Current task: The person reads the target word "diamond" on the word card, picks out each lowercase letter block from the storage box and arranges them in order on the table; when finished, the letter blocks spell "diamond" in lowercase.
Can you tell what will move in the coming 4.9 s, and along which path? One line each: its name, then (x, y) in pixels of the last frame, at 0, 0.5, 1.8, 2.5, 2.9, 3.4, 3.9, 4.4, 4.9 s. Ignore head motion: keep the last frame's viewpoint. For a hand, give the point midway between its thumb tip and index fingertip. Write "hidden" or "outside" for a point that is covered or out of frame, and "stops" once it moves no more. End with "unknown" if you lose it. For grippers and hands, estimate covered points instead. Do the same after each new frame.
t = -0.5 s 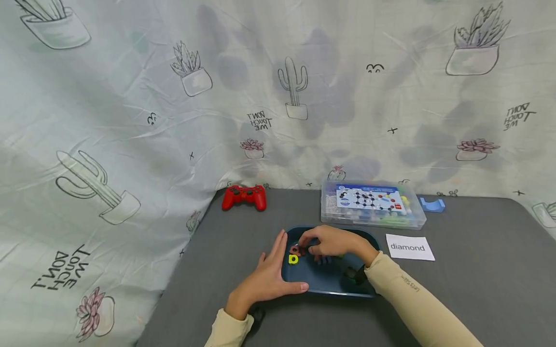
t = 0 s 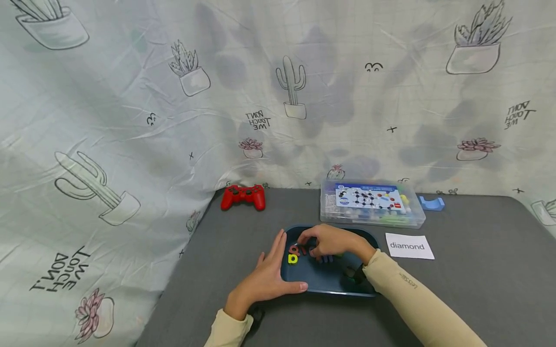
reddish-brown letter i block: (301, 250) (301, 250) (307, 243) (338, 235) (356, 229) (383, 238) (397, 246) (406, 259) (402, 265)
right hand: (302, 251) (297, 253) (304, 249) (333, 239) (352, 232) (380, 236) (396, 246) (402, 265) (398, 272)

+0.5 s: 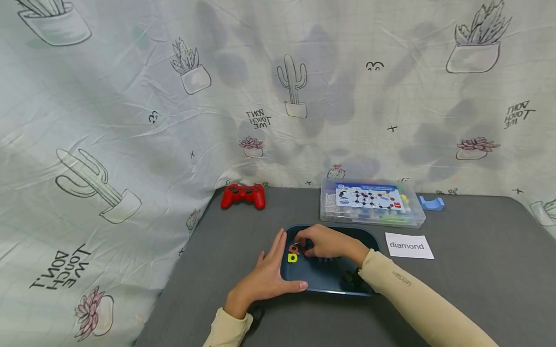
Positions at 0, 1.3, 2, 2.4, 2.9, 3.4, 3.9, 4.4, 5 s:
reddish-brown letter i block: (301, 249) (307, 241) (338, 233) (357, 228) (383, 236) (398, 245) (407, 258) (402, 264) (400, 263)
right hand: (297, 252) (304, 247) (334, 237) (352, 231) (380, 234) (396, 245) (402, 264) (398, 271) (391, 269)

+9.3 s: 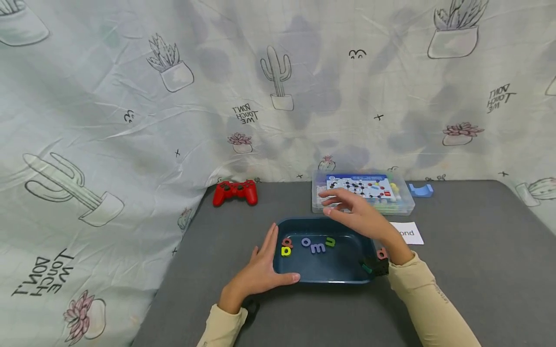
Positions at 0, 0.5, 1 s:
right hand: (321, 204) (287, 217) (284, 238)

